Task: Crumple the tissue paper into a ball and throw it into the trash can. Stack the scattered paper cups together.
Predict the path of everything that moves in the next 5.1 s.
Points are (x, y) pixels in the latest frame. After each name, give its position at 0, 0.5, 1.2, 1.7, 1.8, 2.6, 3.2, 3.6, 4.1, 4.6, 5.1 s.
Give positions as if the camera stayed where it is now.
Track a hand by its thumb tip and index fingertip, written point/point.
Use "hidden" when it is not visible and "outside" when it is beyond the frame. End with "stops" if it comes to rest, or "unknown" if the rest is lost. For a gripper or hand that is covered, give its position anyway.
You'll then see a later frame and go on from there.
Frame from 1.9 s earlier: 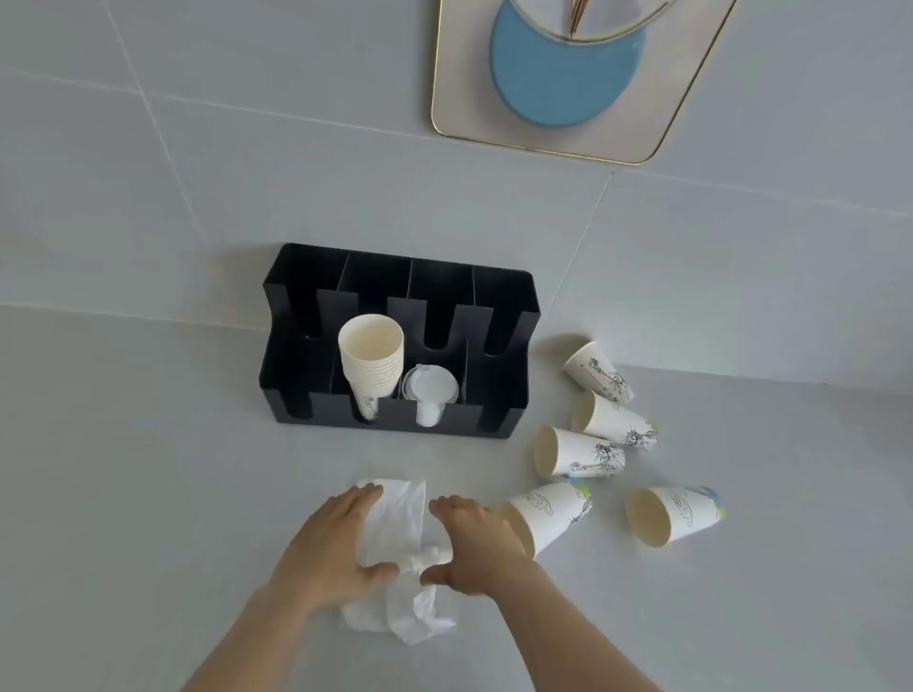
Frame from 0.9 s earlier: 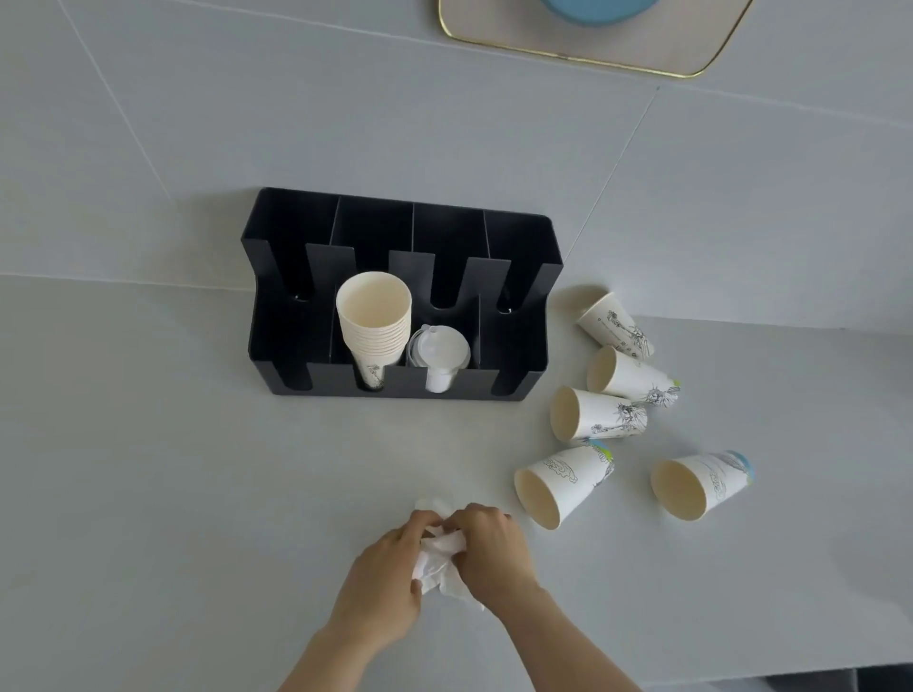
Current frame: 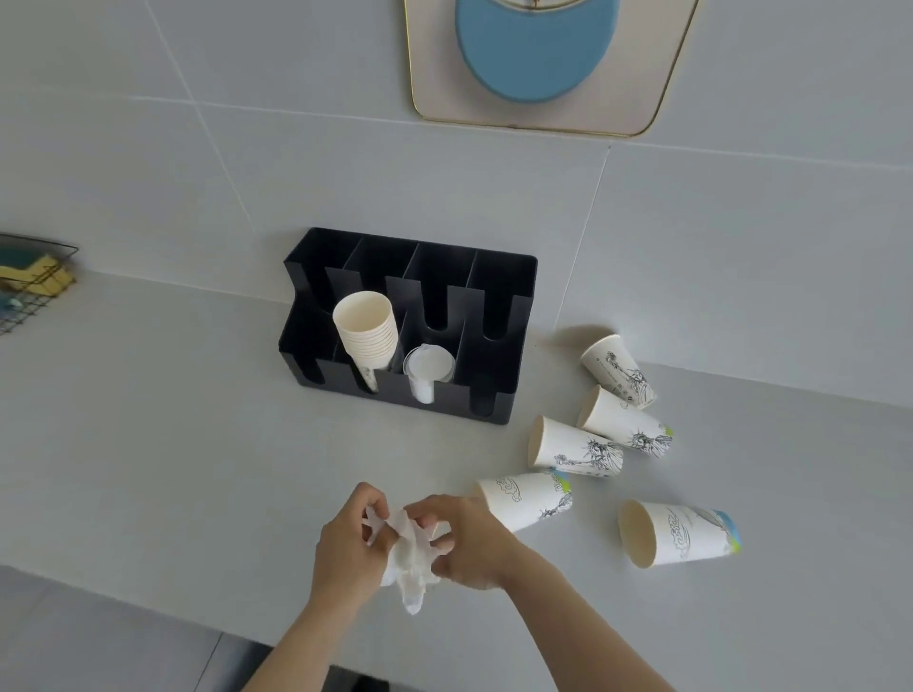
white tissue paper: (408, 556) (350, 530) (176, 621) outside outside outside outside outside outside hidden hidden
left hand: (383, 530)/(384, 524) (347, 566)/(346, 504) (116, 630)/(97, 608) outside outside outside outside outside (36, 638)/outside (353, 472)/(329, 416) (525, 511)/(495, 439)
right hand: (436, 563)/(404, 519) (360, 514)/(345, 498) (119, 642)/(117, 599) outside outside outside/(229, 688) outside/(208, 671) outside/(109, 684) (80, 622)/(89, 548) (415, 487)/(434, 432) (608, 531)/(624, 468)

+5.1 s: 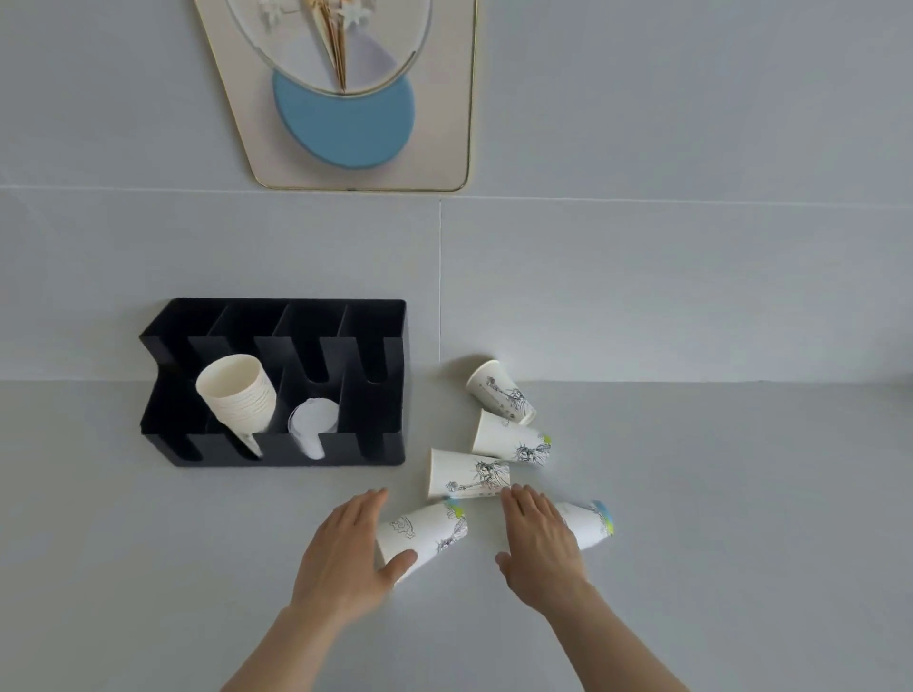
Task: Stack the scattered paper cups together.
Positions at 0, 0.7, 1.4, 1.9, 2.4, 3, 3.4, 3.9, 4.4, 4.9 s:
white printed paper cup: (422, 535) (414, 544) (395, 550) (382, 584) (395, 579) (395, 578) (395, 579) (391, 579) (392, 575) (398, 565)
white printed paper cup: (583, 525) (583, 525) (476, 463) (401, 551) (398, 562) (399, 562) (399, 569) hidden hidden hidden
white printed paper cup: (468, 475) (468, 475) (468, 475) (468, 475) (468, 475) (483, 538) (421, 477) (397, 561) (396, 559) (401, 550)
left hand: (412, 544)/(379, 479) (399, 586)/(391, 514) (416, 579)/(381, 492) (424, 608)/(369, 493) (422, 605)/(384, 513) (420, 610)/(384, 516) (420, 614)/(389, 522) (416, 615)/(365, 508) (415, 604)/(379, 510) (421, 589)/(383, 502)
right hand: (497, 546)/(504, 481) (528, 582)/(511, 502) (433, 494)/(476, 415) (379, 589)/(408, 492) (452, 548)/(443, 497) (463, 563)/(467, 487) (408, 508)/(427, 418) (393, 581)/(402, 502) (456, 498)/(470, 456) (481, 467)/(489, 411)

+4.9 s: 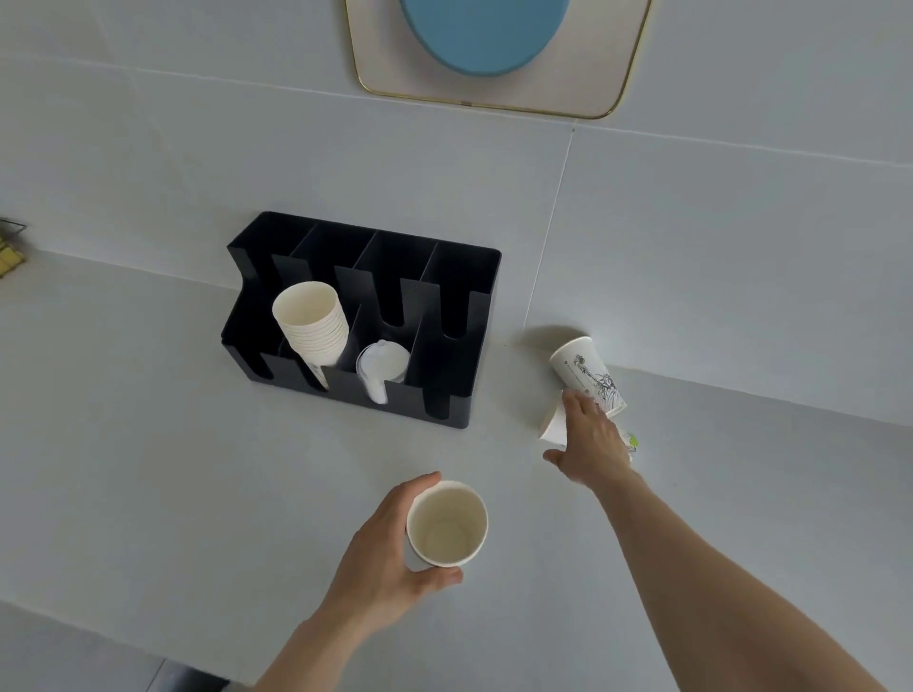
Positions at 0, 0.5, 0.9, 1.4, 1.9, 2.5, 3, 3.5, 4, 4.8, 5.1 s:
white printed paper cup: (441, 541) (439, 538) (441, 540) (439, 546) (431, 535) (435, 482) (445, 476) (440, 480) (407, 497) (402, 511) (402, 512)
white printed paper cup: (573, 431) (536, 429) (474, 464) (440, 518) (395, 499) (418, 417) (455, 406) (450, 422) (362, 452) hidden hidden
white printed paper cup: (586, 374) (586, 374) (586, 374) (586, 374) (586, 374) (586, 374) (576, 376) (542, 388) (453, 428) (416, 481) (416, 483)
left hand: (463, 583)/(437, 477) (465, 579)/(437, 474) (465, 578)/(442, 481) (471, 580)/(436, 469) (452, 577)/(439, 467) (452, 524)/(436, 431) (464, 512)/(439, 426) (462, 515)/(438, 429) (437, 530)/(429, 441) (394, 454)/(399, 438) (384, 462)/(388, 461)
right hand: (547, 455)/(570, 396) (517, 456)/(548, 395) (472, 500)/(510, 398) (442, 553)/(473, 453) (446, 532)/(471, 469) (562, 413)/(594, 392) (565, 390)/(596, 381) (531, 395)/(549, 381) (419, 469)/(468, 413) (450, 476)/(464, 470) (447, 489)/(438, 497)

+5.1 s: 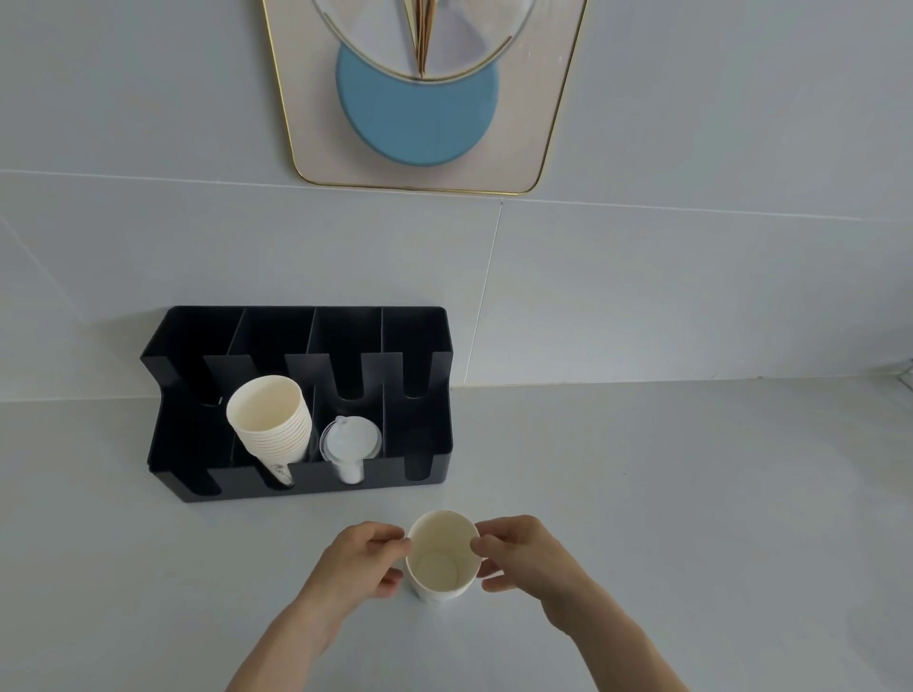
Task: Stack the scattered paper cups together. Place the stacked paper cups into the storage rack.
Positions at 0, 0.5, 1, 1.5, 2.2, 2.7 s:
white printed paper cup: (441, 588) (443, 587) (396, 491) (259, 357) (246, 411) (257, 417)
white printed paper cup: (444, 554) (445, 552) (397, 448) (255, 302) (244, 377) (257, 396)
left hand: (406, 545)/(406, 541) (409, 545)/(416, 546) (356, 432)/(372, 441) (206, 274)/(215, 288) (205, 364)/(214, 366) (213, 399)/(229, 387)
right hand: (480, 548)/(470, 559) (480, 552)/(469, 562) (436, 432)/(424, 443) (293, 276)/(298, 295) (277, 362)/(282, 368) (292, 386)/(288, 389)

